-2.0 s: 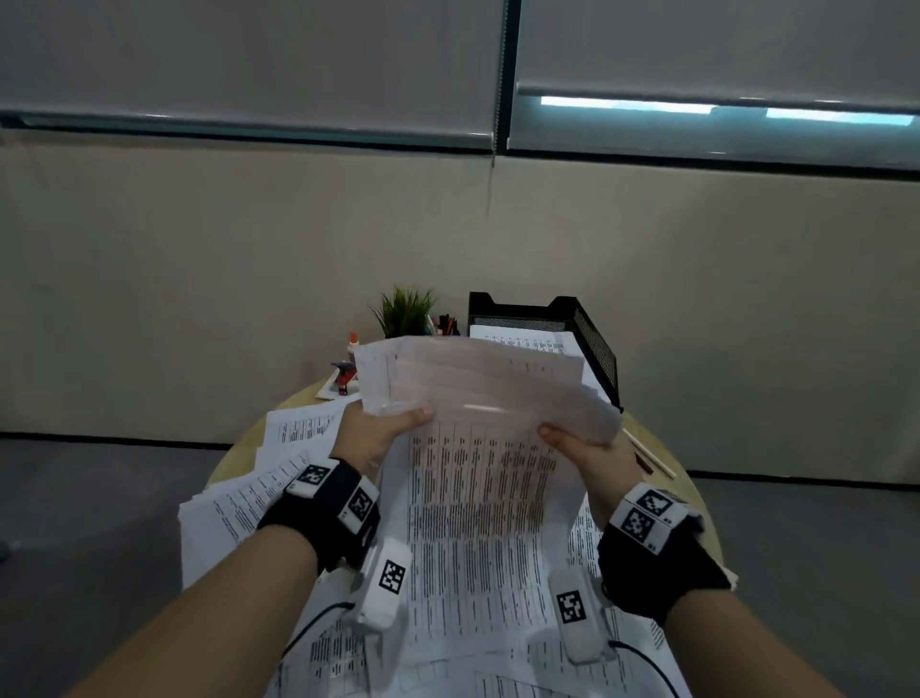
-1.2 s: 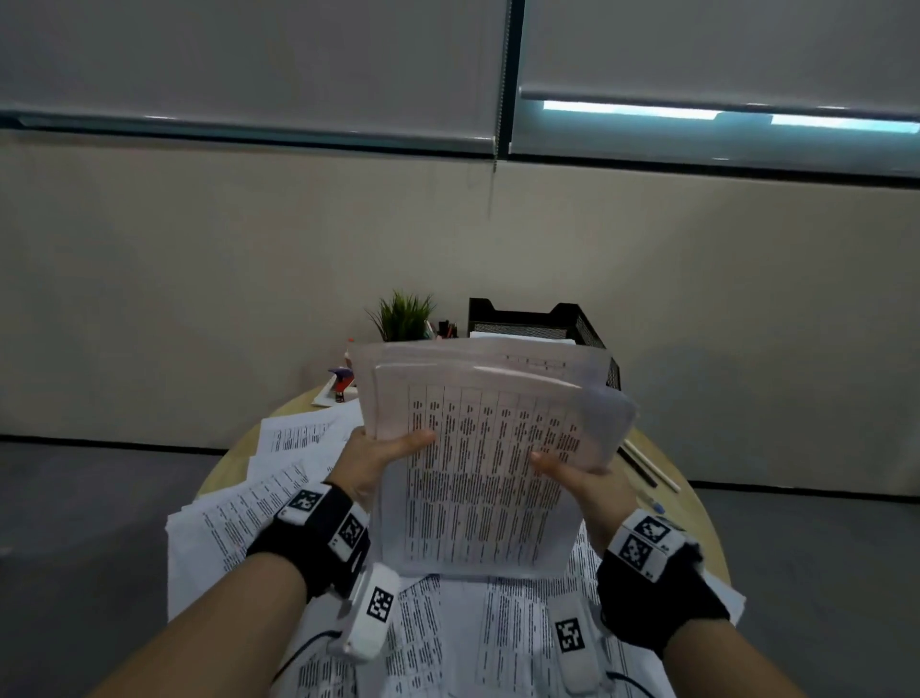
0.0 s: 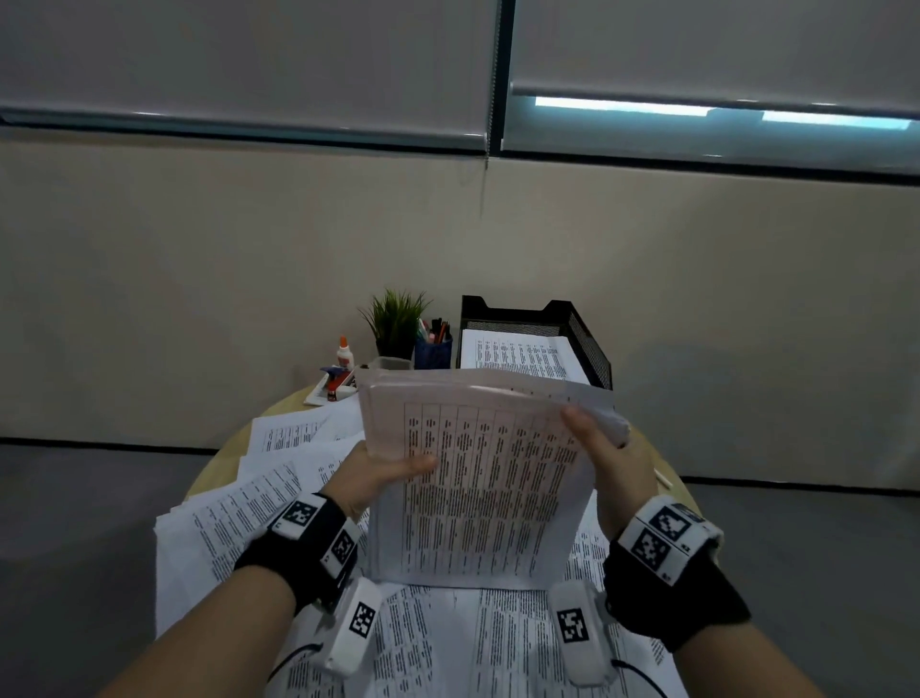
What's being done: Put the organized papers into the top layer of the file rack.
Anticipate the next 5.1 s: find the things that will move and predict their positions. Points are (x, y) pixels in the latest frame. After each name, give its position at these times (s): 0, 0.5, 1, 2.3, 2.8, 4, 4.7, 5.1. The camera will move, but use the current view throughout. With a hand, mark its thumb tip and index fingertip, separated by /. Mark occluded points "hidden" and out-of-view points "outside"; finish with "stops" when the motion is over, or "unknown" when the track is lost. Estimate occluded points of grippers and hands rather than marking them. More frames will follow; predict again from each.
stack of printed papers: (482, 482) (486, 496) (485, 469) (503, 490) (511, 478) (488, 468) (462, 587) (390, 593)
printed sheet with table: (515, 642) (515, 642) (515, 642) (515, 642) (515, 642) (515, 642) (538, 623) (547, 615)
left hand: (445, 462)/(437, 429) (448, 465)/(436, 429) (431, 411)/(438, 417) (430, 361)/(435, 363) (398, 404)/(417, 388) (428, 480)/(429, 464) (418, 605)/(400, 575) (338, 628)/(326, 604)
right hand: (557, 414)/(551, 416) (585, 378)/(581, 403) (538, 477)/(547, 470) (543, 467)/(553, 461) (561, 443)/(558, 439) (525, 481)/(536, 471) (547, 586)/(563, 592) (564, 667)/(623, 619)

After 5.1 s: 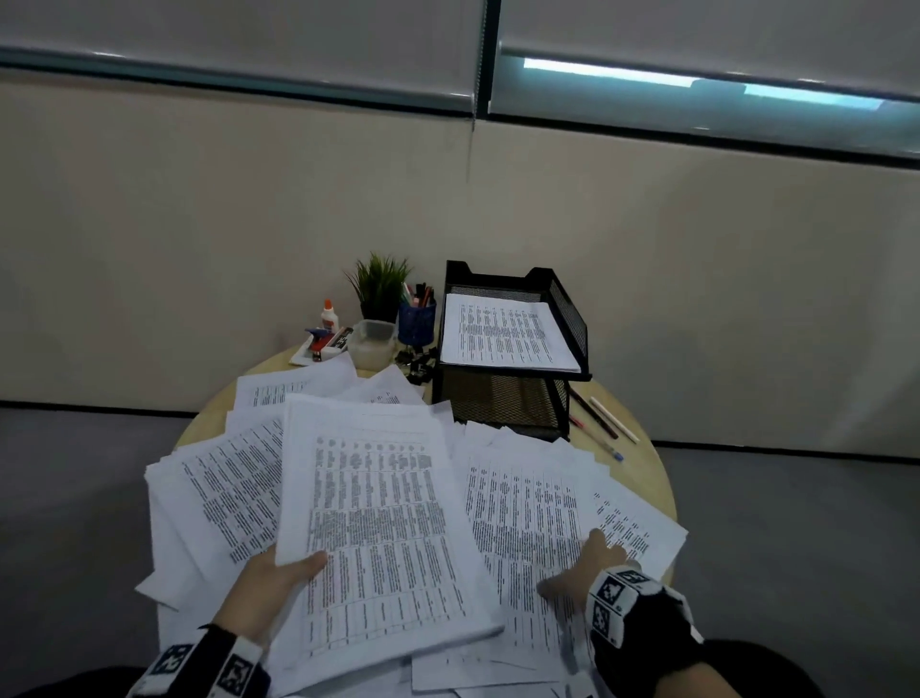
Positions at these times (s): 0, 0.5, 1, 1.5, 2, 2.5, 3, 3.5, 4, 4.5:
stack of printed papers: (377, 530) (363, 531) (357, 527) (359, 529) (383, 559) (416, 569) (421, 557) (385, 536) stops
printed sheet with table: (520, 540) (552, 532) (594, 539) (610, 501) (527, 531) (452, 550) hidden hidden hidden hidden
printed sheet with table: (621, 530) (621, 530) (621, 530) (621, 530) (621, 530) (621, 530) (621, 530) (577, 548) (569, 549) (606, 537)
left hand: (329, 559)/(317, 541) (314, 553)/(303, 536) (310, 550)/(299, 536) (307, 557)/(301, 545) (360, 563)/(347, 544) (380, 572)/(370, 544) (363, 574)/(357, 539) (324, 565)/(318, 535) stops
right hand: (535, 589)/(588, 551) (617, 548)/(612, 549) (655, 574)/(675, 577) (668, 534)/(675, 526) (587, 566)/(588, 550) (528, 546)/(525, 563) (528, 560)/(541, 565) (621, 566)/(657, 561) (637, 534)/(638, 514) (678, 552)/(671, 557)

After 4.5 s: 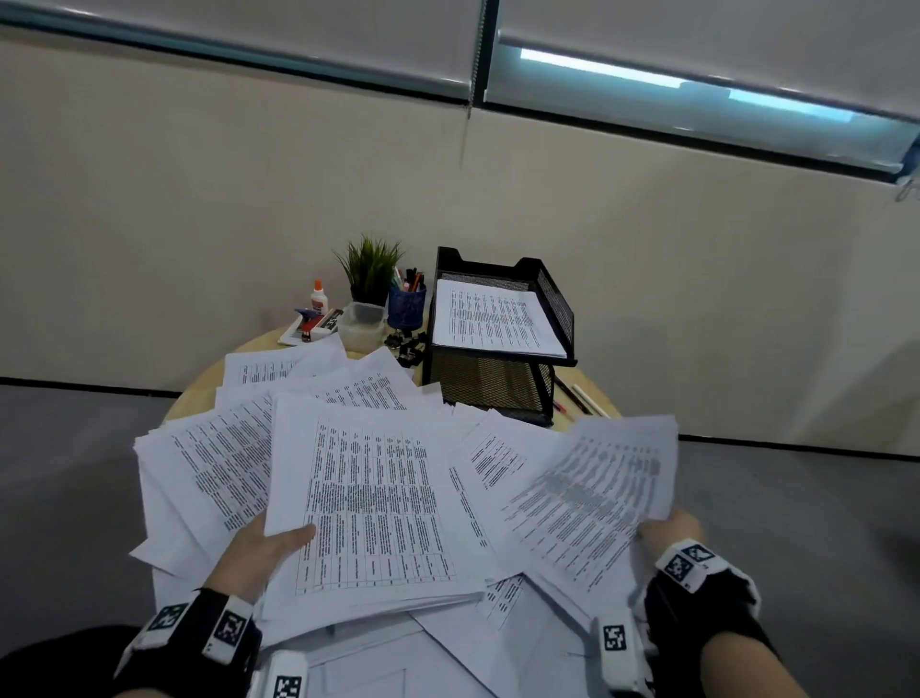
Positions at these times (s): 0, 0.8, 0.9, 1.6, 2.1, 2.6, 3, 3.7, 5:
stack of printed papers: (374, 507) (361, 503) (364, 503) (373, 500) (377, 506) (458, 540) (468, 520) hidden hidden
printed sheet with table: (589, 504) (537, 516) (536, 516) (639, 423) (495, 493) (456, 538) hidden hidden hidden
left hand: (315, 530)/(308, 504) (308, 527)/(297, 504) (311, 527)/(300, 506) (318, 524)/(309, 497) (352, 516)/(350, 497) (417, 521)/(402, 500) (404, 527)/(395, 492) unknown
right hand: (651, 524)/(645, 529) (562, 547)/(578, 542) (558, 541)/(571, 537) (700, 438)/(710, 425) (561, 494)/(554, 485) (525, 530)/(525, 528) (502, 546)/(503, 534) unknown

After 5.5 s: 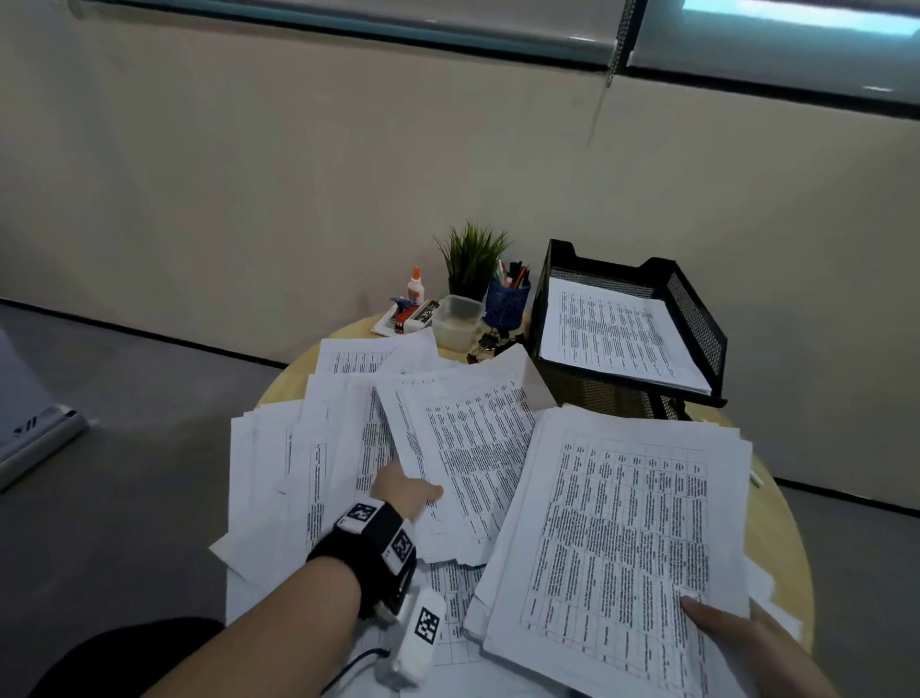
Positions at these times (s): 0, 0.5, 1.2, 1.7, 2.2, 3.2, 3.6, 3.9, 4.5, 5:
stack of printed papers: hidden hidden (552, 581) (587, 581) (673, 548) (650, 552) (656, 550) (656, 553) (660, 550) (629, 580)
printed sheet with table: (367, 439) (367, 439) (367, 439) (367, 439) (403, 451) (399, 445) (406, 434) (403, 447) (420, 457) (464, 478)
printed sheet with table: (475, 552) (475, 552) (475, 552) (475, 552) (475, 552) (475, 552) (475, 552) (475, 552) (492, 589) (517, 627)

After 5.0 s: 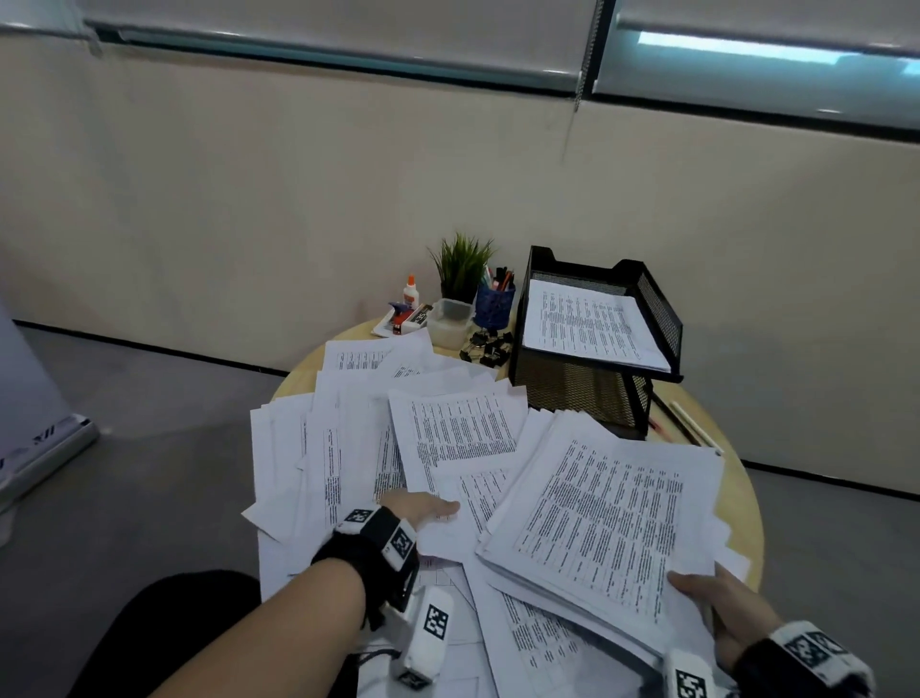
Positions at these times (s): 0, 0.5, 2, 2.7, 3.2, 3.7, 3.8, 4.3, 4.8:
stack of printed papers: (604, 530) (586, 517) (519, 525) (502, 527) (489, 473) (537, 334) (549, 316) (504, 385) (499, 377)
printed sheet with table: (460, 432) (428, 402) (412, 472) hidden hidden hidden hidden hidden hidden
printed sheet with table: (510, 576) (444, 534) hidden hidden hidden hidden hidden hidden hidden
left hand: (467, 499)/(438, 507) (395, 471)/(381, 462) (409, 532)/(397, 540) (448, 523)/(409, 501) (427, 487)/(419, 461) (449, 369)/(442, 348) (455, 345)/(442, 332) (457, 377)/(443, 363) (448, 373)/(441, 372)
right hand: (667, 586)/(660, 555) (653, 574)/(634, 531) (594, 574)/(591, 563) (562, 568)/(562, 546) (561, 517)/(567, 507) (570, 394)/(577, 367) (575, 374)/(585, 346) (548, 393)/(561, 369) (538, 382)/(548, 364)

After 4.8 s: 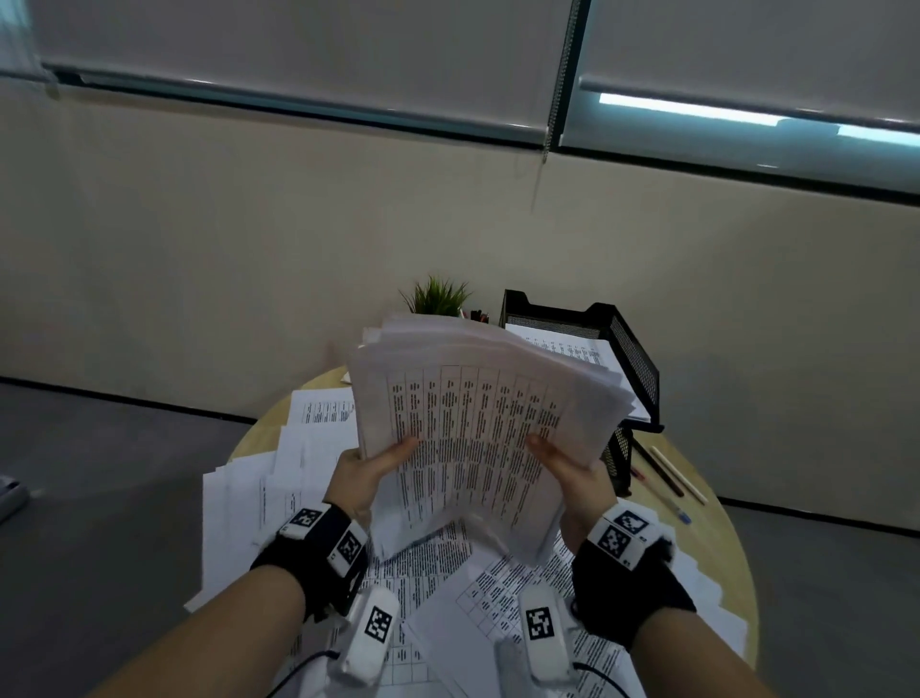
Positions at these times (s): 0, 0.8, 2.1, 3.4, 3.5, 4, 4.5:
stack of printed papers: (477, 439) (482, 453) (485, 483) (480, 477) (473, 495) (488, 428) (466, 480)
left hand: (423, 436)/(414, 433) (380, 398)/(403, 411) (412, 416)/(400, 403) (395, 429)/(397, 453) (397, 438)/(397, 457) (394, 419)/(400, 411) (401, 443)/(399, 437)
right hand: (519, 445)/(528, 424) (541, 429)/(544, 423) (584, 426)/(619, 354) (552, 450)/(542, 457) (548, 449)/(548, 458) (584, 427)/(570, 400) (532, 447)/(528, 446)

